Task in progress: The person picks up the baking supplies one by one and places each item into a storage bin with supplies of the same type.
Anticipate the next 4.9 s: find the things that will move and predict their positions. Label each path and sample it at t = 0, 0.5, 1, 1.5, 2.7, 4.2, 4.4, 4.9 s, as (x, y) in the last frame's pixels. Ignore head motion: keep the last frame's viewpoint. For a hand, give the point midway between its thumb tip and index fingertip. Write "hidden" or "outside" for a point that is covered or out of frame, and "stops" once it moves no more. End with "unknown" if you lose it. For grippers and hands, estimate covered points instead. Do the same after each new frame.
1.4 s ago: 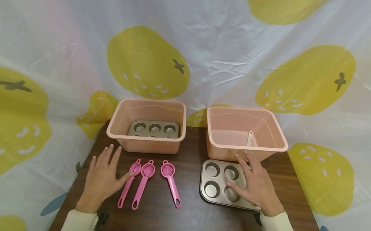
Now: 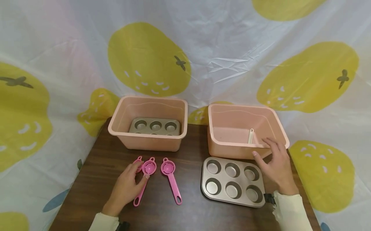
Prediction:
pink egg separator: (172, 179) (172, 179) (172, 179) (172, 179) (174, 178) (179, 173) (181, 170) (186, 161)
left hand: (150, 166) (157, 170) (162, 171) (169, 173) (174, 170) (179, 165) (182, 162) (187, 152)
right hand: (256, 144) (262, 138) (268, 136) (273, 137) (275, 138) stops

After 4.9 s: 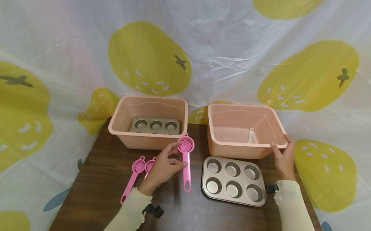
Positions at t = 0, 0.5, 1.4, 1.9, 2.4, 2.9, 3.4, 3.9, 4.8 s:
pink egg separator: (186, 160) (192, 148) (211, 133) (217, 124) (218, 120) (233, 135) stops
left hand: (187, 151) (193, 141) (210, 126) (214, 118) (214, 113) (215, 114) (213, 115) (210, 116) (203, 127)

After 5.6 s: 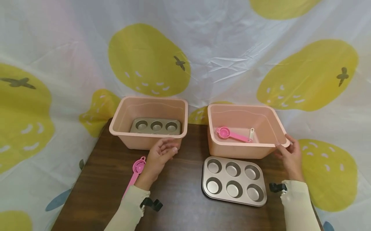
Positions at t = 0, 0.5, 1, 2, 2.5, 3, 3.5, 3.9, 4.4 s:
pink egg separator: (151, 168) (151, 168) (151, 168) (151, 168) (153, 173) (155, 176) (155, 176) (155, 174) (158, 168)
left hand: (178, 143) (167, 149) (153, 151) (149, 167) (153, 169) (156, 172) (157, 173) (158, 174) (161, 172)

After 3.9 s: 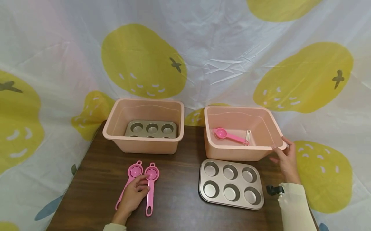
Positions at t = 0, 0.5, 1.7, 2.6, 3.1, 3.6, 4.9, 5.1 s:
pink egg separator: (151, 187) (154, 184) (160, 180) (172, 162) (180, 149) (192, 140) (220, 129) (218, 127)
left hand: (154, 177) (157, 176) (163, 170) (173, 154) (180, 142) (192, 133) (219, 121) (217, 120)

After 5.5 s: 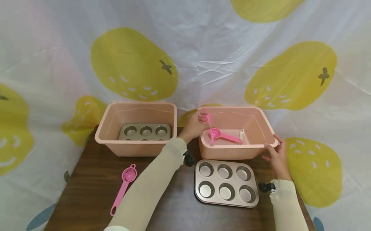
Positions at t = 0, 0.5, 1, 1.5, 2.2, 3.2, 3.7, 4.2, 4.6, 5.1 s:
pink egg separator: (209, 127) (216, 141) stops
left hand: (210, 119) (209, 119) (207, 119) (203, 120) (196, 127) (173, 141) (158, 147) (145, 157) (137, 164) (127, 166)

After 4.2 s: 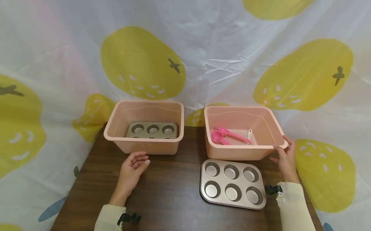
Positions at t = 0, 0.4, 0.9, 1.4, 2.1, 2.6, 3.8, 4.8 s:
pink egg separator: (131, 184) (131, 184) (131, 184) (131, 185) (132, 185) (135, 185) (146, 181) (158, 176)
left hand: (152, 156) (143, 162) (134, 164) (136, 170) (140, 171) (142, 171) (150, 166) (162, 162)

